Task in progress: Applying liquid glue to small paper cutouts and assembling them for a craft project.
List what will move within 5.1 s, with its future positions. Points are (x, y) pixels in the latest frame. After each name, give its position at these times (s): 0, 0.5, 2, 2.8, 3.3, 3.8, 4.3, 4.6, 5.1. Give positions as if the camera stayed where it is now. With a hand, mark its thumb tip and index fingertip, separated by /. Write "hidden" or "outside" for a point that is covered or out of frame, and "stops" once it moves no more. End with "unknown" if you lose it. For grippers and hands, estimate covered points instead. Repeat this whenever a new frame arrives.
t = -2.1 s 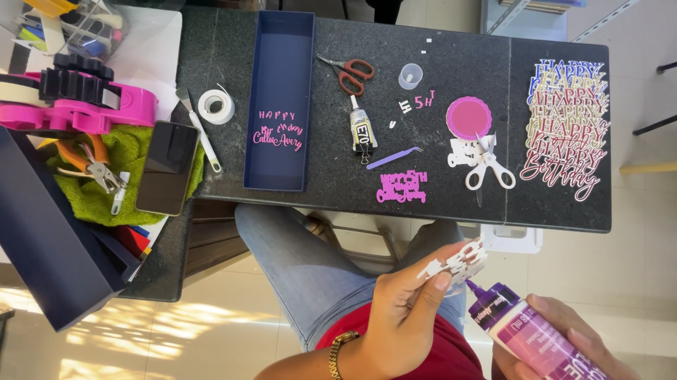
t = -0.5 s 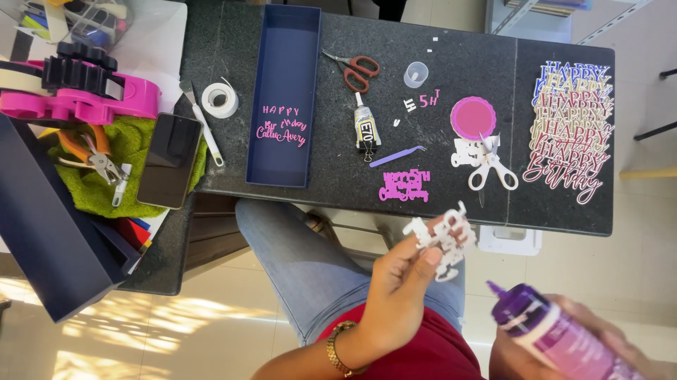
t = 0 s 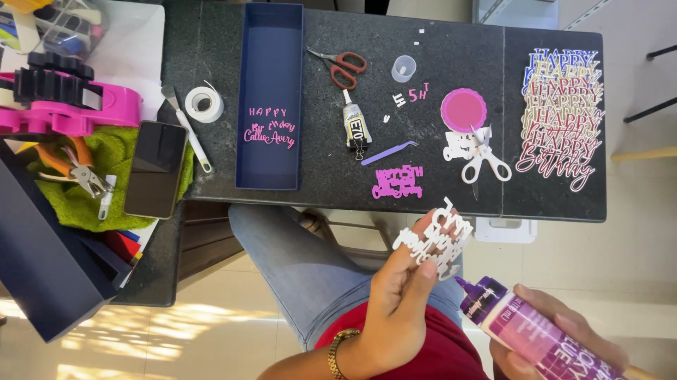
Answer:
left hand: (431, 262)/(436, 216) (433, 274)/(438, 229) (432, 271)/(438, 224) (433, 272)/(441, 225) (435, 271)/(442, 224) (436, 272)/(445, 227) (435, 273)/(442, 225) (433, 272)/(440, 223) (433, 269)/(441, 219)
right hand: (552, 310)/(486, 315) (558, 317)/(507, 296) (549, 310)/(488, 314) (549, 300)/(488, 317) (540, 305)/(483, 323) (541, 303)/(479, 318) (537, 300)/(477, 325) (543, 302)/(479, 323) (531, 296)/(472, 325)

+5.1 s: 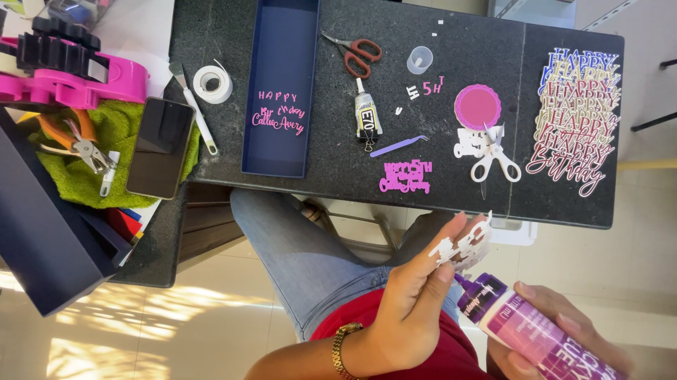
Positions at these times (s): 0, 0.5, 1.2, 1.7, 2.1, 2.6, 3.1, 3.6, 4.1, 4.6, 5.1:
white paper lettering cutout: (464, 243) (455, 235) (457, 235) (455, 234) (452, 231) (445, 236) (454, 239) (452, 241) (453, 243) (460, 242) (462, 244)
purple tacky glue bottle: (531, 332) (528, 330) (527, 324) (523, 322) (523, 319) (554, 310) (545, 322) (543, 322) (540, 322) (548, 320) (538, 326)
left hand: (451, 267)/(462, 217) (448, 261)/(456, 212) (441, 255)/(459, 215) (438, 253)/(457, 213) (435, 251)/(453, 210) (438, 252)/(446, 207) (441, 264)/(448, 212) (441, 271)/(442, 215) (439, 270)/(443, 216) (442, 270)/(451, 217) (446, 271)/(456, 218)
right hand: (544, 299)/(479, 325) (538, 323)/(516, 294) (499, 340)/(547, 304) (495, 332)/(549, 306) (497, 333)/(549, 299) (533, 289)/(561, 295) (542, 355)/(541, 293) (536, 364)/(542, 296) (547, 343)/(531, 291) (539, 350)/(536, 293) (559, 312)/(516, 279)

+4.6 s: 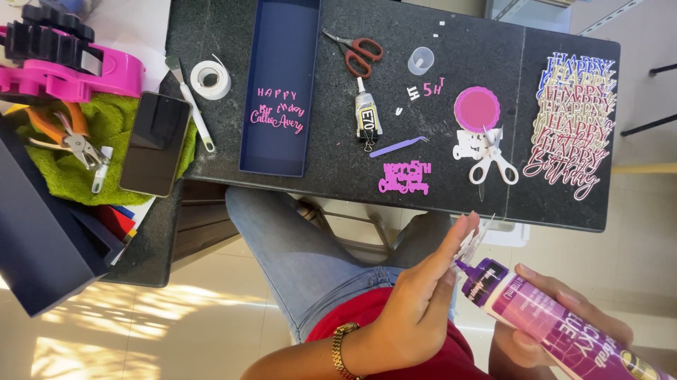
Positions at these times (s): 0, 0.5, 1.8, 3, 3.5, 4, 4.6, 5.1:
white paper lettering cutout: (472, 244) (474, 246) (474, 252) (478, 254) (478, 255) stops
purple tacky glue bottle: (552, 322) (548, 329) (558, 318) (556, 319) (565, 314) (563, 314) (566, 310) (576, 306)
left hand: (454, 272)/(463, 218) (457, 273)/(468, 219) (462, 276)/(481, 228) (465, 277)/(482, 229) (465, 278)/(484, 232) (461, 279)/(478, 234) (459, 281)/(483, 234) (464, 284)/(489, 235)
right hand: (542, 352)/(541, 295) (568, 314)/(526, 282) (536, 320)/(564, 295) (550, 339)/(535, 274) (551, 323)/(560, 287) (540, 326)/(575, 295) (555, 327)/(557, 280) (606, 282)/(552, 256)

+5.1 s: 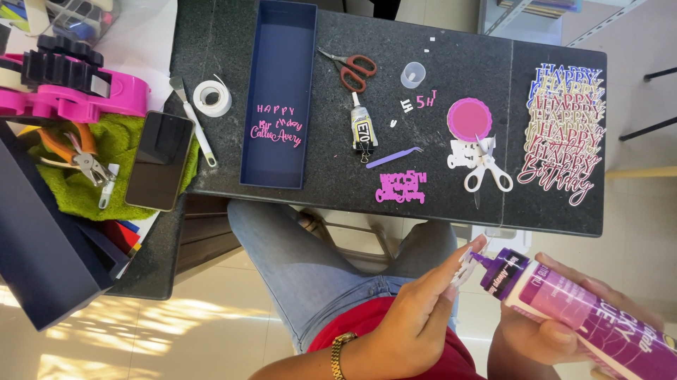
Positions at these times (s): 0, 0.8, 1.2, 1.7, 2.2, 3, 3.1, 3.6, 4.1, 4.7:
white paper lettering cutout: (468, 264) (472, 267) (469, 267) (469, 265) (429, 252) (296, 245) (290, 247) (285, 248) (394, 273) (430, 271)
purple tacky glue bottle: (572, 310) (572, 314) (573, 311) (567, 312) (624, 228) (337, 134) (336, 133) (344, 129) stops
left hand: (456, 288)/(478, 240) (458, 289)/(482, 241) (456, 288)/(481, 241) (456, 287)/(478, 240) (412, 272)/(425, 223) (265, 241)/(278, 208) (259, 241)/(270, 207) (266, 257)/(267, 213) (412, 298)/(384, 289) (434, 291)/(434, 258)
right hand: (602, 286)/(548, 261) (581, 324)/(547, 271) (592, 296)/(544, 263) (554, 295)/(538, 271) (630, 230)/(651, 209) (338, 143)/(320, 132) (337, 140)/(316, 130) (371, 196)/(373, 166) (435, 318)/(469, 270) (459, 285)/(459, 286)

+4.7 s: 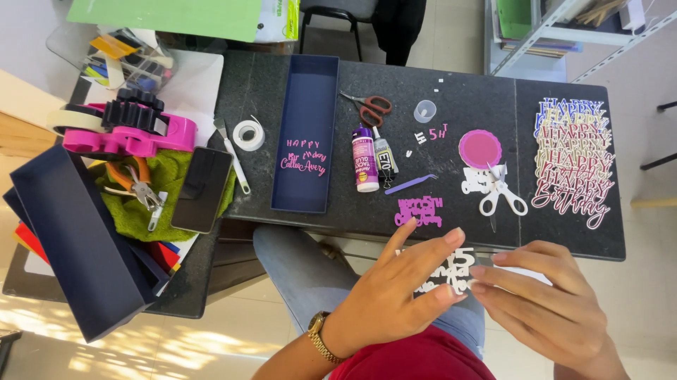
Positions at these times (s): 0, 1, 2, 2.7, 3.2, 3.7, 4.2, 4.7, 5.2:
white paper lettering cutout: (450, 272) (460, 258) (416, 205) (423, 196) (423, 200) (417, 201) stops
left hand: (455, 290)/(453, 254) (410, 293)/(362, 227) (414, 218)/(408, 189) (418, 206)/(419, 189) (413, 199)/(424, 190) (410, 204)/(409, 184) (408, 207)/(405, 182) (409, 202)/(411, 182) (409, 198)/(412, 181)
right hand: (478, 288)/(477, 287) (489, 274)/(497, 277) (433, 213)/(435, 216) (439, 203)/(443, 193) (428, 204)/(428, 197) (420, 197)/(418, 194) (416, 193)/(417, 193) (421, 200)/(421, 192) (418, 199)/(420, 196)

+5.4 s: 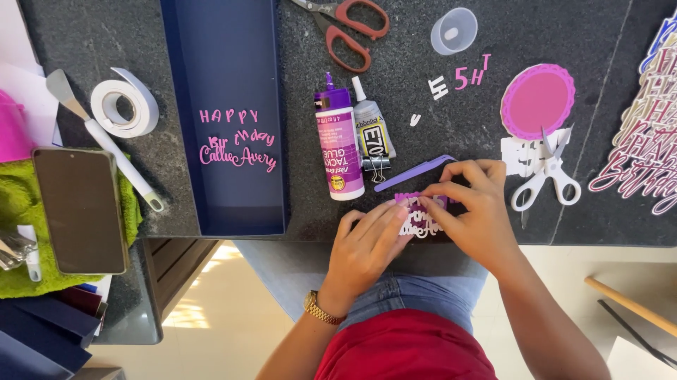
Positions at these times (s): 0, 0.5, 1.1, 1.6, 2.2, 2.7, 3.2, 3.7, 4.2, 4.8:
white paper lettering cutout: (418, 217) (419, 216) (420, 213) (421, 212) (422, 212) (425, 211) stops
left hand: (409, 229)/(409, 208) (411, 227)/(411, 203) (414, 225)/(416, 198) (413, 224)/(415, 197) (416, 224)/(418, 197) (419, 224)/(423, 195) (417, 225)/(427, 197) (413, 225)/(423, 197) (414, 223)/(422, 195) (408, 221)/(419, 191)
right hand: (423, 199)/(426, 198) (424, 195)/(427, 195) (428, 190)/(430, 191) (428, 188)/(431, 188) (429, 186)/(433, 187) (443, 228)/(451, 218) (443, 229)/(449, 225) (447, 227)/(459, 218) (444, 227)/(447, 229) (446, 226)/(447, 227)

